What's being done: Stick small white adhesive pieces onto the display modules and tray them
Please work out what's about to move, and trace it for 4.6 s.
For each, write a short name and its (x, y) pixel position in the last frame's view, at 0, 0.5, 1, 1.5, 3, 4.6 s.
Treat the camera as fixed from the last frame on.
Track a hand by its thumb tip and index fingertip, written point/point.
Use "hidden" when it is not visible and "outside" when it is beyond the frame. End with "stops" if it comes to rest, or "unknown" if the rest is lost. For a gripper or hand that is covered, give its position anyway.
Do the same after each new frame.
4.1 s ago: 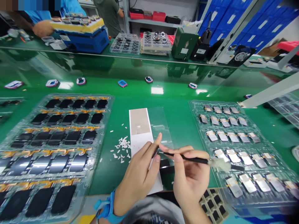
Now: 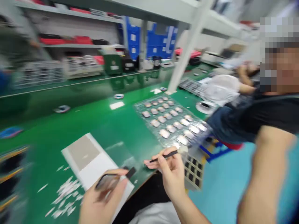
black tweezers with wrapped end: (167, 156) (194, 168) (227, 183) (238, 191) (141, 156) (128, 152)
silver-backed display module: hidden hidden (178, 168) (186, 172) (97, 171) hidden
right hand: (159, 156)/(164, 156) (190, 174)/(176, 164) (226, 179)/(213, 175) (224, 181)/(231, 186) (130, 155)/(134, 155) (114, 162)/(124, 155)

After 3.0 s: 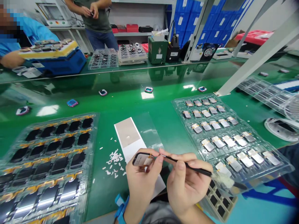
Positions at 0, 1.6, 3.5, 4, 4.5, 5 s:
black tweezers with wrapped end: (199, 170) (174, 154) hidden (176, 163) stops
silver-backed display module: (143, 159) hidden (139, 170) (140, 159) stops
right hand: (181, 161)/(189, 165) (164, 161)/(166, 152) (165, 185)/(164, 185) (156, 159)/(160, 161) (155, 157)/(160, 159) (156, 158)/(161, 159)

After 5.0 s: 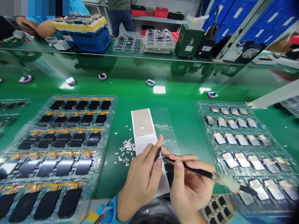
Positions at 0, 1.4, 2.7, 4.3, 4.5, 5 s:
black tweezers with wrapped end: (209, 175) (208, 179) (210, 182) outside outside outside
silver-backed display module: (157, 154) (158, 155) (159, 157) (205, 107) (202, 107) (206, 110)
left hand: (158, 158)/(163, 136) (157, 158)/(165, 137) (158, 157)/(166, 138) (208, 103)/(204, 100) (204, 105)/(200, 102) (204, 112)/(199, 108)
right hand: (179, 161)/(189, 165) (175, 164)/(184, 169) (178, 164)/(187, 172) outside outside outside

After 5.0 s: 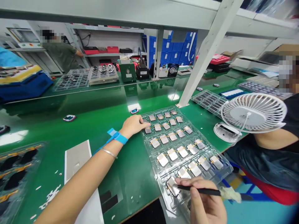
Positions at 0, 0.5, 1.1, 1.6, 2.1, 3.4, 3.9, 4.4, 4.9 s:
black tweezers with wrapped end: (211, 192) (206, 210) (196, 208) (187, 201) (136, 174) (129, 176) (107, 184) (100, 197) (97, 195)
silver-backed display module: (148, 130) (147, 129) (150, 132) (153, 132) (22, 203) (99, 197) (84, 201) (75, 200) (73, 195)
left hand: (146, 123)/(143, 121) (149, 129)/(144, 125) (151, 130)/(150, 125) (155, 129)/(154, 125) (50, 193)/(37, 209) (92, 220)/(101, 217) (88, 201)/(86, 206) (87, 195)/(94, 171) (84, 196)/(87, 170)
right hand: (192, 187)/(192, 188) (194, 206)/(185, 200) (182, 204)/(180, 201) (169, 195)/(169, 195) (120, 178)/(125, 174) (117, 182)/(122, 179) (95, 189)/(97, 187) (90, 196)/(84, 198) (87, 193)/(81, 195)

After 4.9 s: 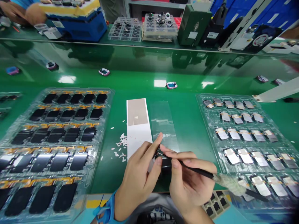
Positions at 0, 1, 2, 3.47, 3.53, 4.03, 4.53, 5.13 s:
black tweezers with wrapped end: (210, 175) (209, 176) (209, 175) (226, 114) (227, 113) (230, 116) (258, 124) (207, 165)
silver-backed display module: (156, 153) (155, 153) (154, 154) (216, 117) stops
silver-backed display module: (225, 116) (225, 116) (225, 116) hidden hidden (228, 119) (240, 127) (171, 166)
left hand: (158, 156)/(162, 134) (156, 155)/(162, 134) (155, 154)/(163, 135) (157, 153)/(144, 128) unknown
right hand: (176, 160)/(188, 165) (174, 159)/(186, 164) (176, 159)/(186, 165) (215, 114)/(217, 112) (213, 114)/(215, 112) (225, 116)/(225, 113) (234, 122)/(234, 129) (199, 169)/(192, 175)

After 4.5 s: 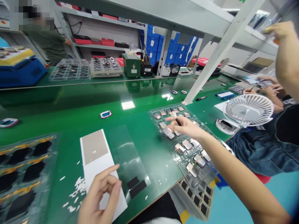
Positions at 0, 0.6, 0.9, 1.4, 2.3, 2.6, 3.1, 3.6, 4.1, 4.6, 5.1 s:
black tweezers with wrapped end: (178, 122) (155, 165) (161, 160) (157, 164) (160, 161) (158, 164) (158, 177) stops
silver-backed display module: (171, 127) (130, 183) (128, 179) (129, 179) (130, 180) (128, 180) (125, 182) (123, 180) stops
left hand: (120, 178)/(117, 168) (131, 183)/(132, 189) (128, 182)/(130, 184) (130, 183)/(131, 185) (129, 184)/(131, 185) (130, 182)/(131, 182) (128, 180)/(132, 157) (126, 183)/(128, 158) stops
right hand: (167, 125)/(171, 129) (149, 171)/(148, 180) (155, 163)/(151, 168) (144, 175)/(147, 173) (147, 169)/(150, 166) (145, 170)/(148, 168) (137, 179)/(141, 179) (137, 177)/(140, 176) stops

